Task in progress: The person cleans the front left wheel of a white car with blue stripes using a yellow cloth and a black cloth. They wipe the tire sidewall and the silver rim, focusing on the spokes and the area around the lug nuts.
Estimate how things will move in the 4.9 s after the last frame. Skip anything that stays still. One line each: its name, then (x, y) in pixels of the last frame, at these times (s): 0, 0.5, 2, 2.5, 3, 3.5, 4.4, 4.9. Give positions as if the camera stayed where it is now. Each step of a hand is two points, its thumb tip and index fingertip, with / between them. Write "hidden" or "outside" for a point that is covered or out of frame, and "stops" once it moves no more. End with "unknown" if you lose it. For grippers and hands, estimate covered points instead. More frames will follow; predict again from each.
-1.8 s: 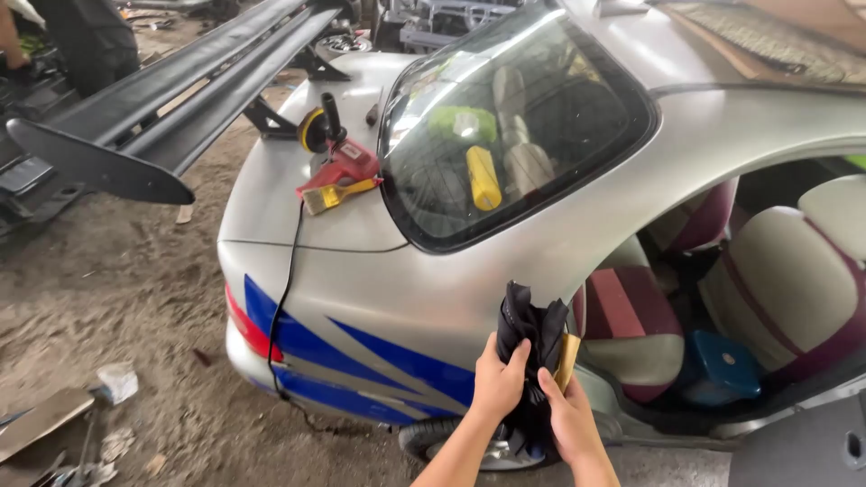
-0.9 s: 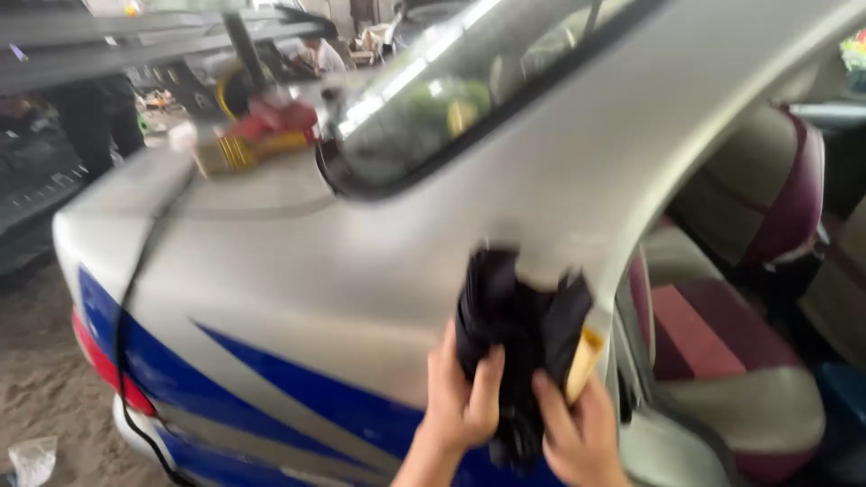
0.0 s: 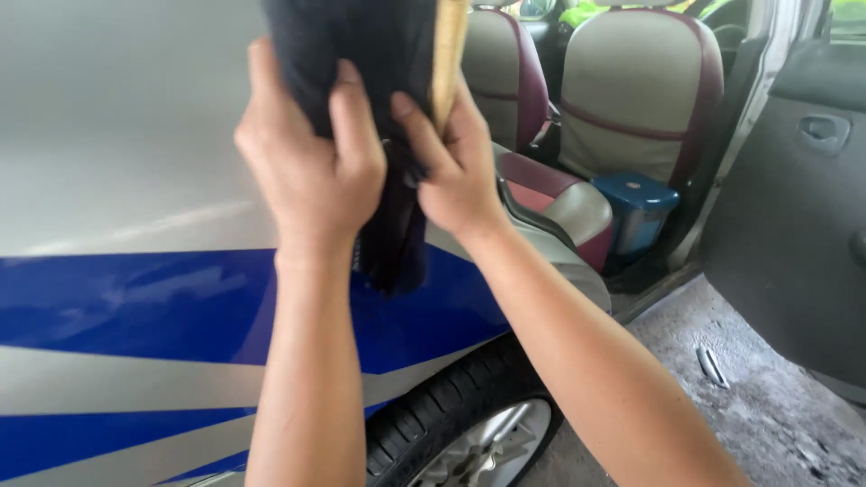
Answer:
black cloth: (372, 88) (415, 165) (602, 392) (584, 466) (532, 460) outside (472, 481) (496, 446)
yellow cloth: (448, 57) (468, 113) (536, 394) (496, 421) (519, 413) (519, 408) (511, 398) (524, 417)
left hand: (335, 71)/(315, 75) (379, 115)/(362, 115) (535, 376)/(517, 402) (480, 394)/(473, 390) (520, 413)/(499, 394) (515, 413)/(503, 397) (510, 405)/(494, 391) (515, 414)/(507, 402)
right hand: (402, 97)/(395, 66) (430, 119)/(435, 113) (570, 408)/(558, 376) (589, 413)/(570, 410) (510, 467)/(511, 474) outside (439, 473)/(432, 469) (471, 447)/(468, 436)

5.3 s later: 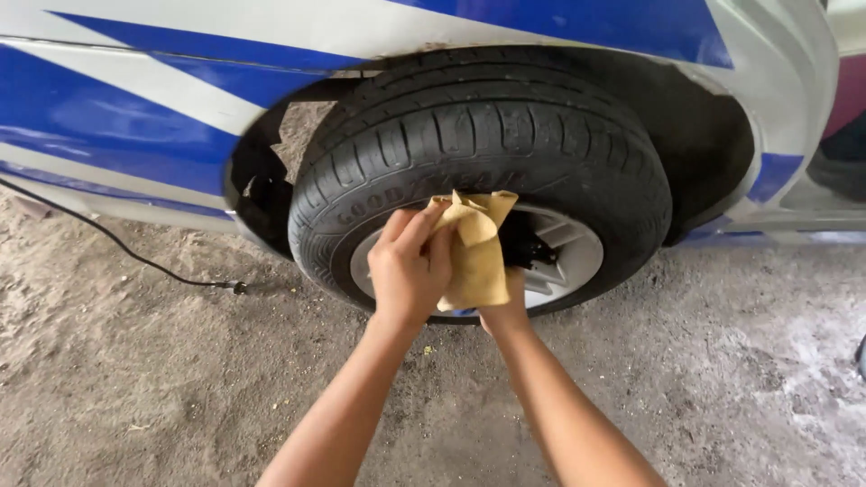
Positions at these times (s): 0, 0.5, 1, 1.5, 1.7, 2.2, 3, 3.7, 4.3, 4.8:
black cloth: (524, 248) (503, 268) (451, 258) (471, 251) (475, 251) (474, 247) (461, 254) (465, 235) (462, 252) (493, 246)
yellow cloth: (474, 250) (465, 241) (385, 250) (381, 269) (400, 272) (387, 302) (403, 316) (406, 330) (406, 338) (393, 352)
left hand: (445, 224)/(446, 205) (461, 270)/(450, 242) (372, 262)/(376, 251) (354, 253)/(368, 257) (380, 265)/(378, 261) (375, 265)/(381, 268) (411, 301)/(400, 236) stops
right hand: (493, 247)/(499, 247) (468, 251)/(461, 250) (411, 261)/(411, 243) (428, 268)/(429, 265) (437, 247)/(470, 253) (440, 262)/(447, 258) (427, 264)/(429, 264) (435, 244)/(449, 242) (449, 245)/(458, 247) (432, 228)/(446, 224)

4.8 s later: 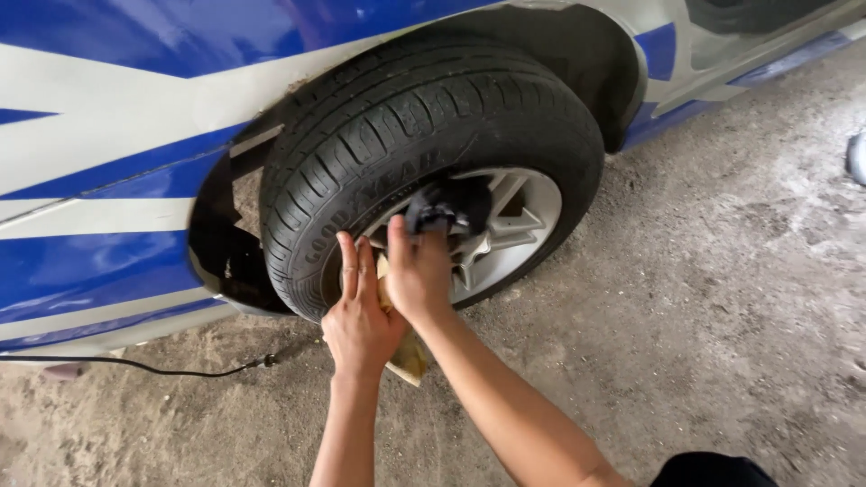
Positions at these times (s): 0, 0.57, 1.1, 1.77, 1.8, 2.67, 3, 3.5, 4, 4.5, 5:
black cloth: (449, 212) (447, 212) (453, 197) (460, 199) (477, 197) (439, 260) (426, 268) (435, 275) (443, 269) (414, 267) (455, 289)
yellow cloth: (403, 341) (408, 353) (410, 341) (411, 333) (408, 332) (396, 342) (398, 330) (401, 328) (416, 331) (407, 327) (396, 320)
left hand: (397, 297)/(366, 240) (396, 307)/(363, 245) (400, 299)/(364, 243) (394, 304)/(366, 245) (394, 305)/(367, 244) (385, 311)/(369, 247) (384, 306)/(371, 246) (382, 313)/(376, 246) (403, 292)/(375, 240) (402, 319)/(372, 278) (364, 310)/(379, 290)
right hand: (387, 221)/(403, 212) (403, 239)/(418, 202) (432, 228)/(442, 232) (429, 226)/(445, 207) (441, 214)/(464, 197) (439, 246)/(444, 246) (410, 246)/(420, 228) (413, 249)/(430, 221) (406, 248)/(436, 220) (400, 239)/(409, 222) (424, 260)/(429, 245)

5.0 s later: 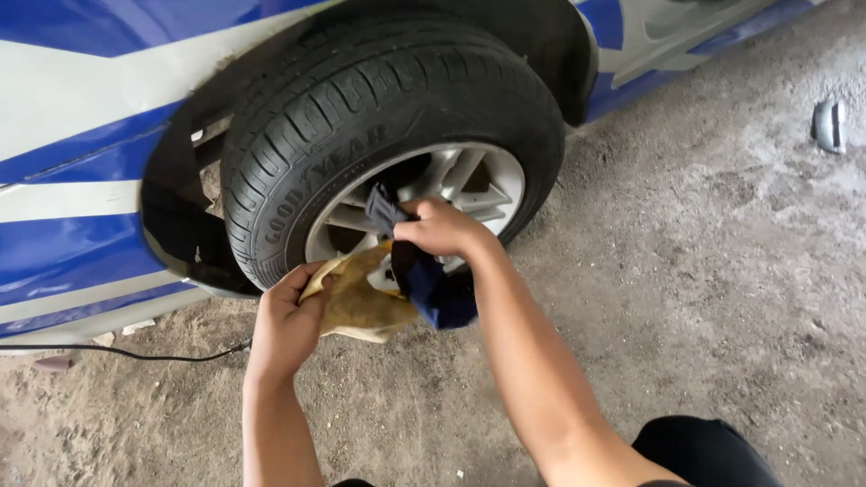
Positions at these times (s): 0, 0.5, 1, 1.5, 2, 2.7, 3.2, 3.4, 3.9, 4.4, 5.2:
black cloth: (419, 264) (385, 251) (353, 293) (240, 264) (236, 283) (307, 239) (296, 200) (301, 197) (294, 186) (299, 190) (300, 191)
yellow cloth: (359, 295) (345, 298) (336, 346) (284, 340) (325, 299) (378, 265) (369, 255) (364, 248) (321, 257) (343, 262) (355, 199)
left hand: (325, 285)/(341, 267) (306, 283)/(322, 279) (306, 317)/(323, 299) (234, 303)/(207, 299) (218, 287)/(244, 272) (306, 229)/(294, 222) (289, 208)/(291, 189) (309, 217)/(291, 186) (293, 219)/(284, 186) (302, 219)/(289, 192) (311, 221)/(285, 183)
right hand: (385, 236)/(394, 223) (361, 239)/(353, 233) (347, 286)/(337, 281) (254, 354)/(259, 308) (299, 271)/(286, 262) (351, 225)/(384, 206) (365, 195)/(385, 191) (354, 196)/(384, 180) (324, 226)/(336, 186) (341, 227)/(350, 211) (339, 232)/(354, 191)

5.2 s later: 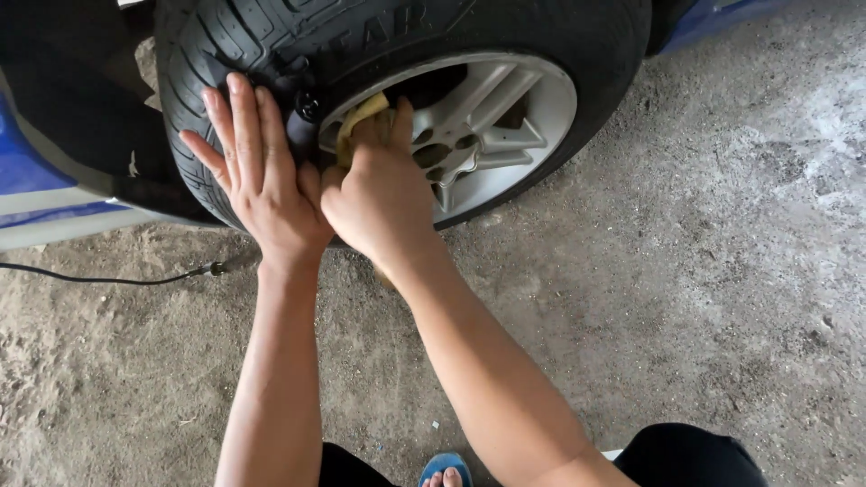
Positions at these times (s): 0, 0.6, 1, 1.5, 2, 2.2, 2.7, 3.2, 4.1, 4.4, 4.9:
black cloth: (281, 108) (325, 120) (321, 122) (318, 132) (331, 123) (372, 123) (361, 125) (355, 130) (351, 129) (342, 132) (363, 134)
yellow cloth: (360, 129) (381, 115) (382, 226) (381, 226) (431, 142) (520, 169) (448, 104) (499, 135) (595, 110) (499, 80) (553, 84)
left hand: (297, 156)/(260, 91) (320, 161)/(324, 105) (338, 152)/(317, 103) (277, 151)/(276, 89) (293, 134)/(310, 88) (338, 143)/(366, 89) (330, 151)/(351, 87) (319, 148)/(348, 87) (323, 148)/(345, 90) (329, 146)/(352, 84) (349, 155)/(353, 90)
right hand: (334, 174)/(359, 116) (353, 163)/(370, 120) (349, 170)/(369, 118) (360, 160)/(371, 95) (419, 166)/(414, 93) (524, 167)/(432, 103) (463, 137)/(450, 75) (484, 148)/(438, 93) (525, 113)/(477, 58) (507, 121)/(507, 110) (524, 102)/(486, 81)

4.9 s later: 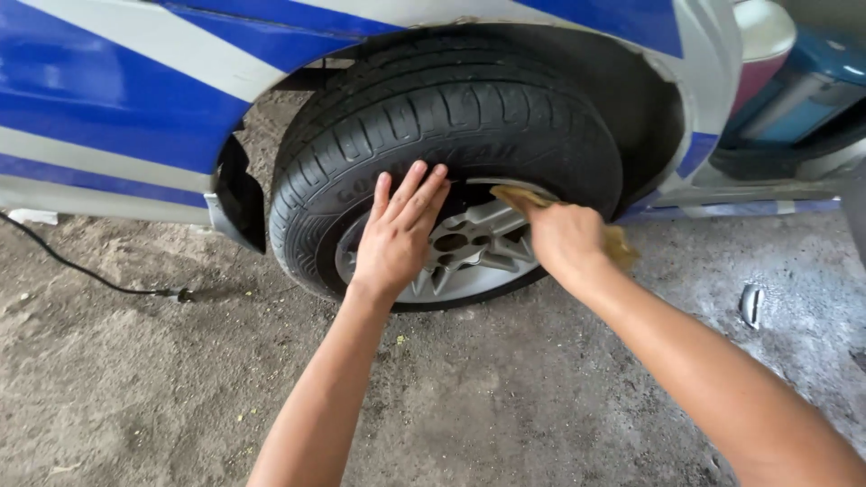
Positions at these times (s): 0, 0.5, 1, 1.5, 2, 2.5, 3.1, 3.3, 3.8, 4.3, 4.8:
black cloth: (440, 210) (448, 208) (444, 210) (366, 237) (350, 250) (352, 245) (423, 229) (424, 223) (424, 231) (420, 235) (411, 232)
yellow cloth: (562, 219) (596, 220) (625, 219) (588, 214) (515, 219) (511, 258) (483, 245) (438, 286) (464, 265) (426, 276) (433, 275)
left hand: (420, 221)/(447, 180) (425, 224)/(454, 182) (424, 220)/(453, 185) (418, 221)/(444, 198) (420, 221)/(441, 204) (418, 220)/(439, 205) (409, 228)/(432, 211) (407, 226)/(430, 211) (403, 229)/(428, 214) (400, 237)/(425, 215) (389, 233)/(416, 214)
right hand: (541, 225)/(516, 204) (536, 215)/(510, 195) (557, 208)/(515, 190) (540, 208)/(502, 189) (479, 225)/(483, 231) (485, 245)/(504, 191) (476, 266)/(494, 201) (433, 254)/(471, 207) (457, 223)/(472, 205) (440, 208)/(427, 210) (435, 232)/(446, 213)

